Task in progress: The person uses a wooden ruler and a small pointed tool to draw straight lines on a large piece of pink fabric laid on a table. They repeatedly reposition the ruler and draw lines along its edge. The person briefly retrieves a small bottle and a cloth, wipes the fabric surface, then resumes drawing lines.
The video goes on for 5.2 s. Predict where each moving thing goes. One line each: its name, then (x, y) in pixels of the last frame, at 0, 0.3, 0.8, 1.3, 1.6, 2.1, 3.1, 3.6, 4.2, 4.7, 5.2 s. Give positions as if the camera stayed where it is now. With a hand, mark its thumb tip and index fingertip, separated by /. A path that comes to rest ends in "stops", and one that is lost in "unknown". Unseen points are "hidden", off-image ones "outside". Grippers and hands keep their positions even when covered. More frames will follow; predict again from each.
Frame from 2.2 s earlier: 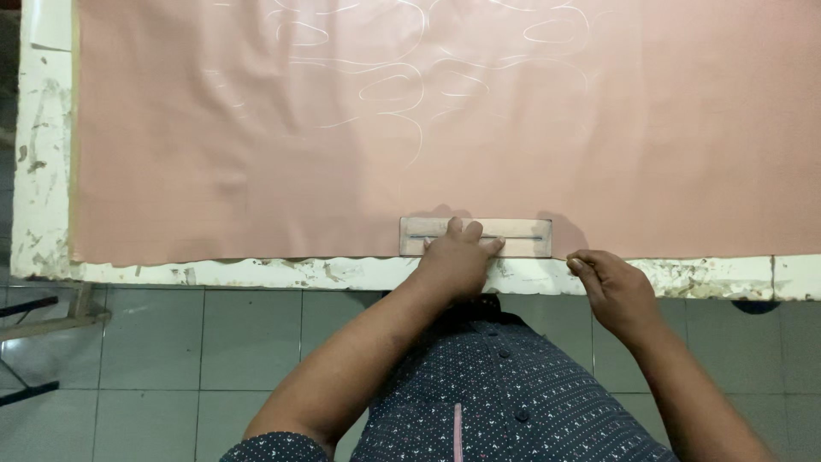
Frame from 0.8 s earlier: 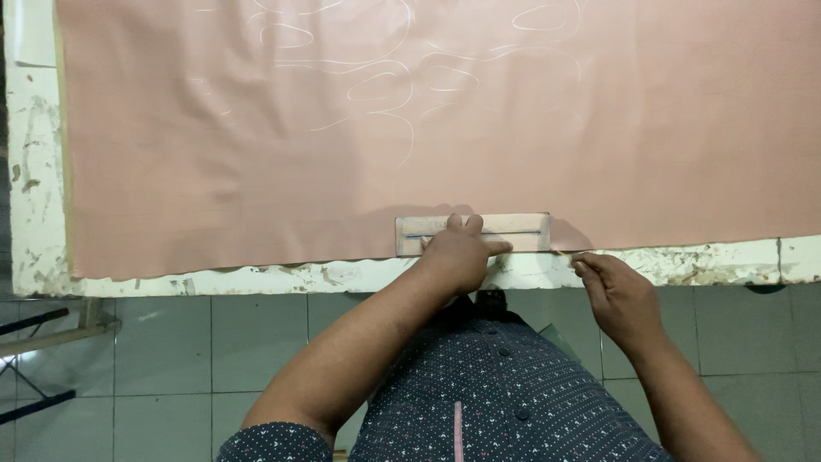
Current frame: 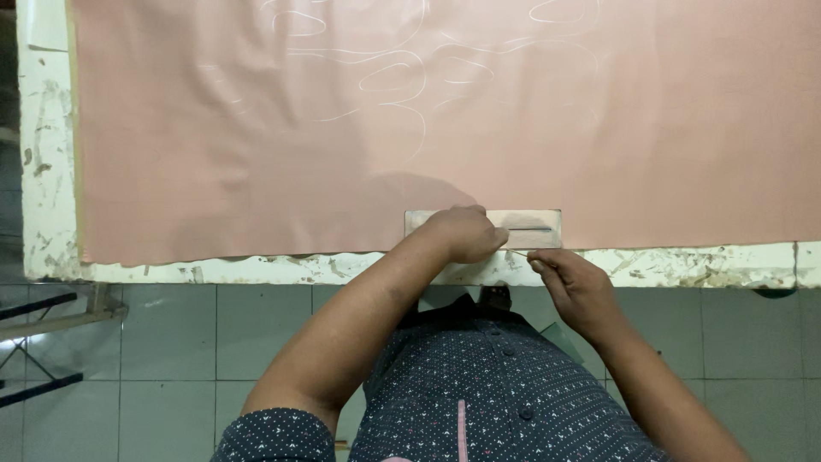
slotted wooden ruler: (484, 230) (484, 230) (484, 230) (484, 230) (484, 230) (484, 230) (484, 230) (484, 230) (484, 230) (491, 221) (500, 180)
small pointed marking tool: (523, 255) (494, 253) (436, 250) (426, 252) (435, 246) (452, 235) (523, 219) (432, 222) (492, 222) hidden hidden
left hand: (503, 233)/(485, 237) (505, 225)/(487, 237) (498, 214)/(485, 228) (493, 210)/(483, 219) (493, 206)/(483, 214) (495, 206)/(483, 222) (473, 287)/(477, 237) (473, 290)/(473, 244) (476, 293)/(479, 242) (409, 227)/(408, 222) (411, 202)/(405, 179)
right hand: (535, 265)/(533, 255) (506, 267)/(504, 257) (456, 263)/(446, 255) (430, 257)/(418, 243) (423, 258)/(411, 244) (463, 248)/(459, 238) (522, 226)/(526, 221) (439, 228)/(435, 219) (503, 224)/(504, 219) (583, 221)/(577, 225) (572, 188)/(588, 175)

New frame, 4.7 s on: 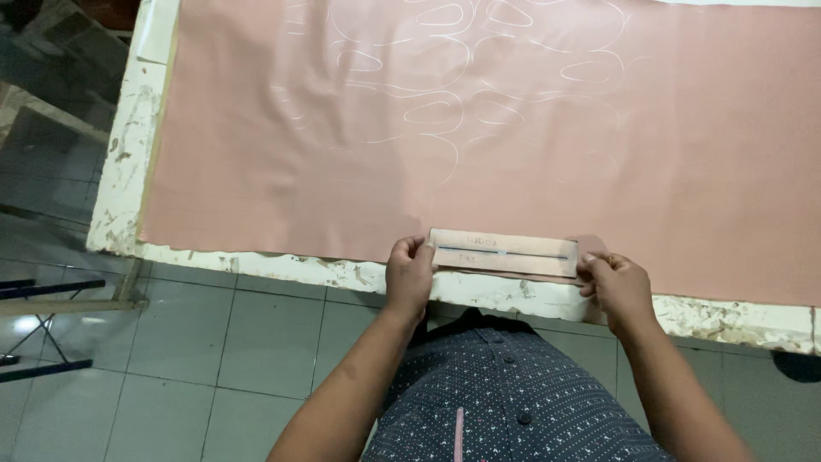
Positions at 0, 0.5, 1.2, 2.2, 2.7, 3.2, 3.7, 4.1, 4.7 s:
slotted wooden ruler: (503, 253) (514, 217) (511, 219) (511, 217) (510, 217) (507, 217) stops
small pointed marking tool: hidden hidden (593, 224) (598, 225) (600, 226) (563, 205) (521, 183) (438, 185) (537, 201)
left hand: (430, 244)/(429, 241) (434, 224)/(431, 203) (424, 225)/(430, 211) (434, 228)/(435, 213) (436, 227)/(436, 214) (447, 229)/(456, 218) (518, 279)/(513, 227) (508, 281)/(504, 226) (508, 269)/(514, 226)
right hand: (587, 258)/(581, 263) (578, 228)/(594, 219) (574, 226)/(587, 216) (570, 224)/(588, 210) (581, 225)/(589, 207) (576, 225)/(580, 206) (527, 182)/(521, 181) (448, 180)/(446, 178) (539, 198)/(544, 196)

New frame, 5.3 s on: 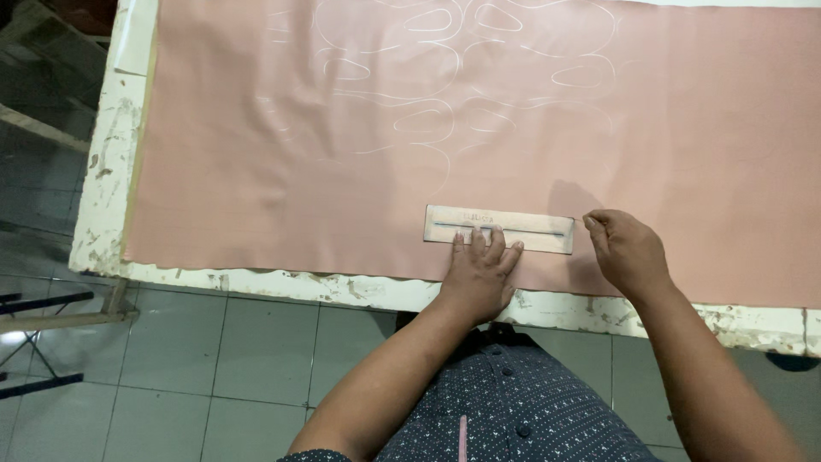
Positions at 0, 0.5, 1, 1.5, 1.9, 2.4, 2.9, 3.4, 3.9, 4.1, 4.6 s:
slotted wooden ruler: (499, 228) (499, 228) (499, 228) (499, 228) (499, 228) (499, 228) (558, 215) (709, 230) (701, 252) (707, 269) (708, 280)
small pointed marking tool: (584, 219) (578, 233) (504, 224) (451, 217) (503, 223) hidden hidden hidden hidden hidden hidden
left hand: (514, 289)/(518, 241) (512, 288)/(515, 240) (513, 289)/(507, 242) (502, 293)/(505, 241) (511, 290)/(505, 240) (518, 295)/(513, 244) (523, 289)/(516, 263) (529, 282)/(526, 263) (524, 286)/(516, 272) (538, 279)/(528, 268) (622, 293)/(611, 273)
right hand: (588, 221)/(591, 221) (586, 235)/(586, 233) (508, 223)/(513, 221) (457, 218)/(456, 212) (503, 222)/(510, 221) (559, 239)/(580, 213) (600, 247)/(622, 233) (745, 277)/(758, 266) (768, 283)/(762, 276) (776, 283)/(778, 276) (775, 279)/(784, 260)

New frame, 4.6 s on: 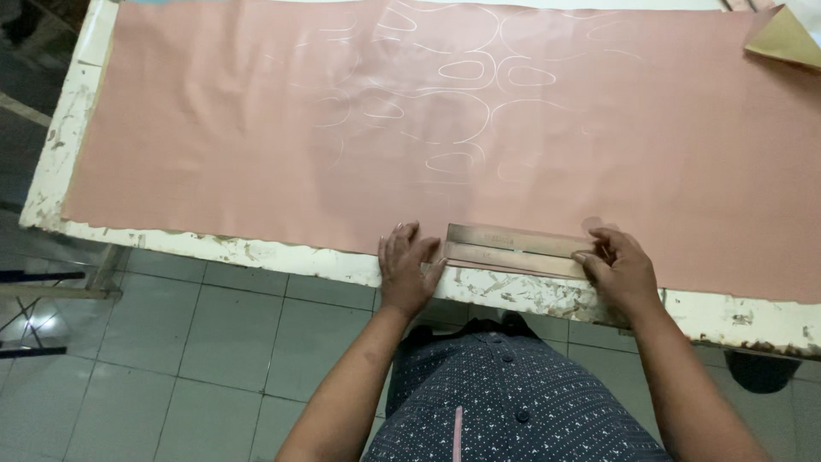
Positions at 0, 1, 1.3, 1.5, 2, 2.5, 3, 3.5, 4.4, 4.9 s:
small pointed marking tool: hidden hidden hidden hidden hidden hidden hidden (500, 230) (459, 223) (592, 240)
left hand: (443, 261)/(436, 243) (439, 262)/(437, 255) (440, 261)/(438, 255) (440, 260)/(439, 256) (440, 263)/(438, 256) (441, 261)/(438, 258) (487, 277)/(490, 264) (509, 299)/(513, 259) (507, 295)/(517, 262) (511, 305)/(526, 262)
right hand: (579, 252)/(594, 237) (589, 269)/(592, 246) (586, 267)/(588, 242) (586, 268)/(588, 245) (582, 282)/(586, 245) (587, 278)/(586, 245) (587, 276)/(585, 243) (503, 219)/(498, 224) (458, 224)/(457, 220) (589, 243)/(592, 242)

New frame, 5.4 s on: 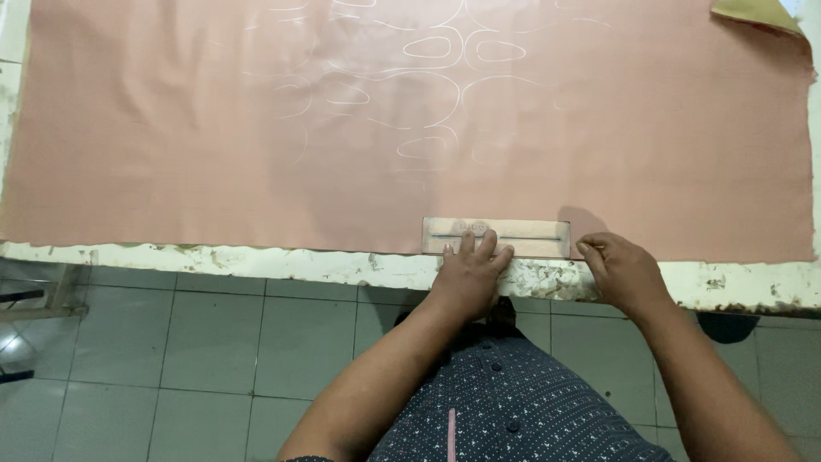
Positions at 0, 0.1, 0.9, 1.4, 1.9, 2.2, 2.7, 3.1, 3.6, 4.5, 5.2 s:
small pointed marking tool: (580, 244) (582, 256) (581, 259) (559, 256) (506, 251) (525, 250) (559, 248) (588, 246) (545, 233) (477, 235) (585, 217)
left hand: (492, 289)/(510, 245) (493, 287)/(509, 245) (509, 249)/(514, 247) (510, 241)/(506, 247) (511, 232)/(504, 242) (515, 218)/(506, 241) (512, 219)/(506, 235) (499, 273)/(498, 252) (490, 301)/(491, 253) (488, 299)/(489, 254) (448, 233)/(435, 223)
right hand: (581, 246)/(585, 244) (583, 256)/(586, 253) (581, 259)/(583, 256) (560, 263)/(558, 257) (513, 262)/(508, 254) (477, 264)/(468, 251) (462, 264)/(455, 252) (584, 247)/(578, 241) (544, 235)/(547, 233) (476, 236)/(478, 233) (568, 252)/(585, 220)

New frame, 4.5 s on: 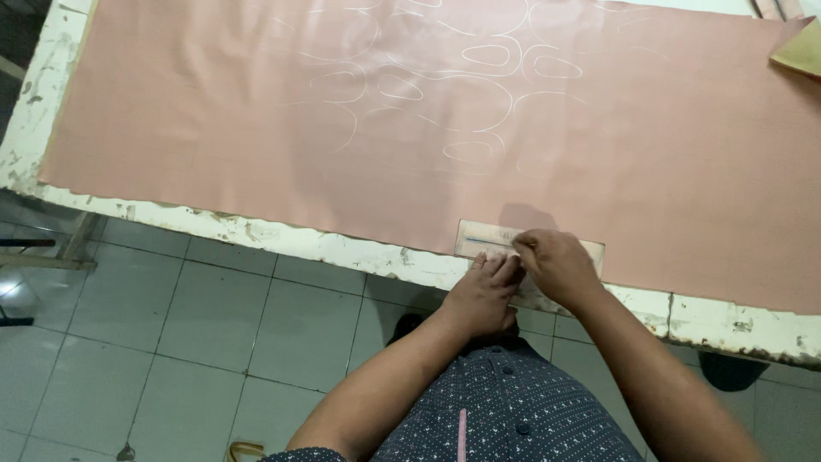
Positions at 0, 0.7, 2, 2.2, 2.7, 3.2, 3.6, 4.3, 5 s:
slotted wooden ruler: (531, 249) (544, 246) (543, 203) (541, 206) (537, 209) (538, 205) (540, 207) stops
small pointed marking tool: (514, 244) (619, 242) (633, 205) (631, 206) (627, 208) (625, 214) (626, 222) stops
left hand: (514, 308)/(520, 264) (486, 238)/(472, 227) (445, 196)/(448, 184) (447, 195)/(447, 187) (464, 201)/(455, 194) (464, 205)/(469, 190) (471, 208)/(472, 193) stops
right hand: (514, 245)/(515, 242) (599, 274)/(619, 245) (606, 206)/(620, 199) (604, 208)/(616, 202) (601, 208)/(614, 202) (615, 216)/(622, 208) (615, 231)/(616, 205) stops

